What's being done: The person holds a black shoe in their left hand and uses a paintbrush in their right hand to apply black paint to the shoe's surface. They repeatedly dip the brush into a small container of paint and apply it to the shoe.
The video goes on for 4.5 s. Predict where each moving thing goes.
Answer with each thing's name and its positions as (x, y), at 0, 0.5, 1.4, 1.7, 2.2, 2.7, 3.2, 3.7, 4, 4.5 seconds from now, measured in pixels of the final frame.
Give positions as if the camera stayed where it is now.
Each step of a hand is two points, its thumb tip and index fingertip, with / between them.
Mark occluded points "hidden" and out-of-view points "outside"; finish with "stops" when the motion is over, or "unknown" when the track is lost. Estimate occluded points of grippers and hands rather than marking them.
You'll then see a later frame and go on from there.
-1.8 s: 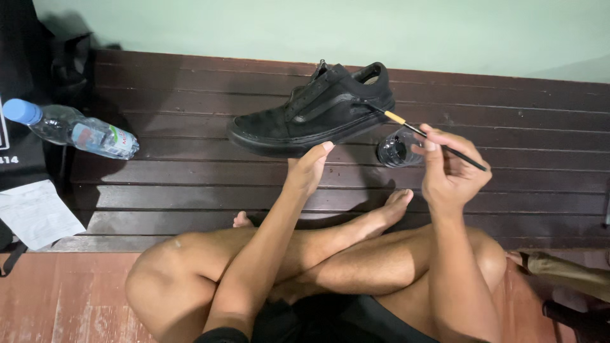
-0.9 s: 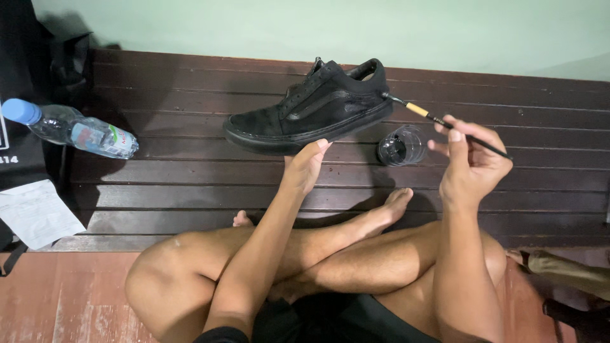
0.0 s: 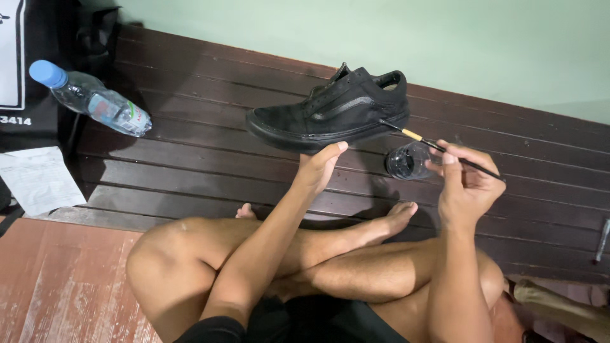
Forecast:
black paintbrush with yellow band: (440, 149) (427, 151) (447, 158) (435, 154) (436, 153) (455, 154) (438, 159) (437, 159) (443, 155) (440, 153)
left hand: (345, 145)/(330, 113) (344, 145)/(331, 118) (340, 141)/(338, 111) (342, 143)/(332, 110) (342, 146)/(330, 113) (341, 145)/(327, 114) (356, 158)/(337, 122) stops
right hand: (449, 151)/(447, 150) (436, 155)/(436, 152) (453, 158)/(450, 154) (431, 156)/(428, 151) (433, 156)/(434, 152) (462, 151)/(467, 154) (450, 163)/(458, 164) (445, 163)/(452, 165) (453, 161)/(461, 164) (447, 156)/(454, 161)

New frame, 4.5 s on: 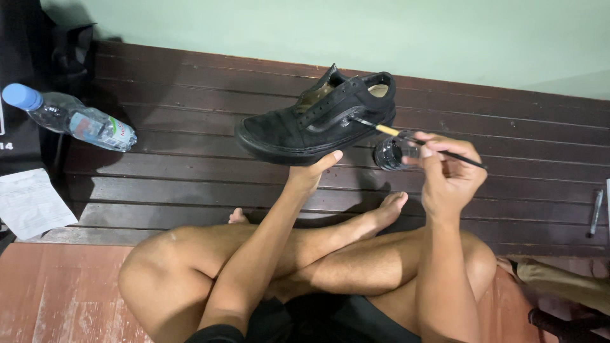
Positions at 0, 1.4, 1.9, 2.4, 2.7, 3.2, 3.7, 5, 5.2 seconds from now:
black paintbrush with yellow band: (418, 142) (413, 148) (384, 167) (414, 156) (394, 167) (389, 165) (389, 165) (398, 165) (415, 156)
left hand: (341, 155)/(319, 121) (339, 151)/(314, 116) (340, 147)/(311, 113) (339, 146)/(308, 111) (339, 146)/(308, 111) (336, 145)/(305, 111) (339, 146)/(311, 112) (333, 141)/(305, 109) (335, 143)/(306, 110)
right hand: (425, 144)/(432, 148) (416, 151)/(421, 157) (383, 171)/(377, 182) (413, 154)/(407, 164) (393, 165)/(388, 177) (390, 169)/(387, 177) (387, 167)/(386, 175) (397, 164)/(392, 174) (416, 156)/(411, 163)

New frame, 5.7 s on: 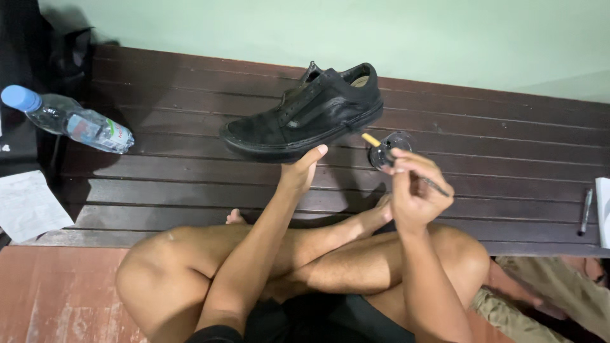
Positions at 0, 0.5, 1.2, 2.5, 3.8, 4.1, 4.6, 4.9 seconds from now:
black sneaker: (304, 114) (308, 115) (310, 119) (308, 117) (319, 123) (323, 126) stops
black paintbrush with yellow band: (396, 159) (366, 179) (399, 159) (413, 168) (409, 165) (396, 170) (417, 161) (391, 171)
left hand: (333, 147)/(302, 111) (334, 149)/(310, 118) (337, 152)/(316, 122) (336, 152)/(314, 122) (338, 160)/(335, 145) (350, 162)/(337, 151) (346, 161)/(336, 148) (344, 161)/(338, 145)
right hand: (396, 160)/(392, 168) (364, 181)/(364, 192) (398, 160)/(396, 168) (416, 170)/(420, 180) (408, 165)/(416, 167) (388, 169)/(395, 177) (409, 161)/(417, 167) (381, 169)/(387, 180)

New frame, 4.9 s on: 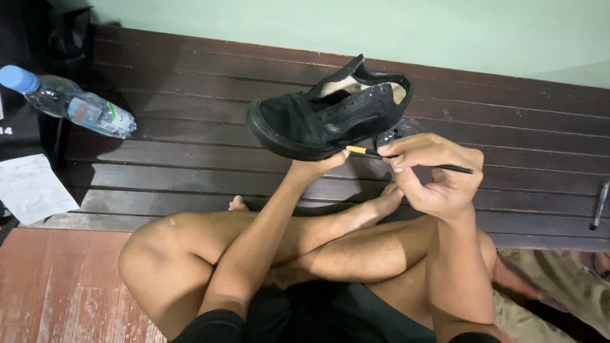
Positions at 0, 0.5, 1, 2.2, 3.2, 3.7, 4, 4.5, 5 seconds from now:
black sneaker: (330, 112) (329, 108) (325, 105) (313, 95) stops
black paintbrush with yellow band: (398, 159) (436, 143) (426, 137) (407, 130) (390, 150) (434, 135) (395, 150) (414, 145) (405, 148)
left hand: (350, 149)/(344, 132) (343, 149)/(337, 126) (341, 148)/(325, 114) (334, 131)/(310, 99) (331, 125)/(309, 96) (333, 129)/(307, 96) (334, 129)/(308, 96) (338, 135)/(311, 101) (336, 135)/(310, 101)
right hand: (389, 157)/(394, 168) (432, 140)/(436, 148) (425, 138)/(433, 145) (414, 134)/(417, 140) (388, 151)/(385, 160) (435, 135)/(435, 142) (394, 151)/(392, 161) (413, 146)/(413, 152) (401, 148)/(400, 155)

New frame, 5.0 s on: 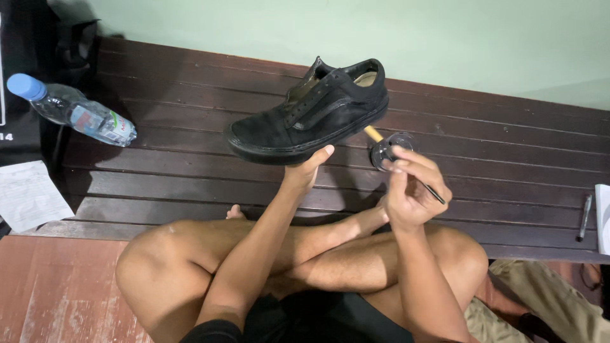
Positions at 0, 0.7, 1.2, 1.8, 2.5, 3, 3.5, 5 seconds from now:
black sneaker: (311, 113) (314, 115) (310, 114) (310, 115) (311, 115) (308, 113) (308, 113) (296, 109)
black paintbrush with yellow band: (400, 160) (393, 158) (382, 165) (365, 181) (360, 182) (417, 158) (401, 162) (440, 145)
left hand: (334, 147)/(308, 115) (336, 150)/(313, 119) (335, 148)/(314, 120) (336, 149)/(316, 122) (333, 150)/(315, 125) (332, 148)/(303, 115) (330, 146)/(307, 114) (310, 138)/(283, 110)
right hand: (397, 160)/(396, 167) (395, 161)/(393, 167) (378, 164)/(376, 175) (362, 184)/(363, 196) (354, 181)/(353, 193) (416, 162)/(414, 168) (401, 163)/(399, 168) (448, 146)/(451, 143)

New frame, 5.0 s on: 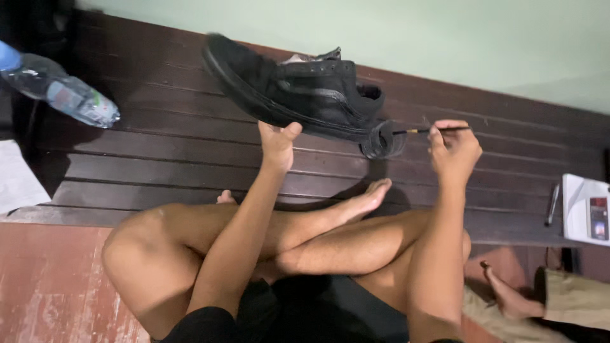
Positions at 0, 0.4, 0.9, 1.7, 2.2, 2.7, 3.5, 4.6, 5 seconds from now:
black sneaker: (291, 91) (291, 90) (289, 89) (315, 112) (319, 116) (320, 118) (318, 117) (312, 115) (313, 114)
black paintbrush with yellow band: (429, 130) (406, 130) (403, 134) (424, 149) (420, 152) (423, 149) (419, 154) (428, 155) (418, 155)
left hand: (305, 120)/(278, 91) (291, 123)/(272, 95) (294, 115)/(276, 92) (344, 143)/(336, 118) (348, 151)/(347, 130) (350, 148)/(340, 128) (352, 152)/(334, 129) (347, 152)/(326, 123) (347, 150)/(329, 119)
right hand: (437, 131)/(440, 128) (406, 133)/(405, 129) (405, 135)/(403, 131) (437, 152)/(447, 156) (429, 153)/(436, 154) (432, 151)/(440, 158) (425, 154)/(434, 162) (436, 159)/(440, 166) (419, 157)/(427, 166)

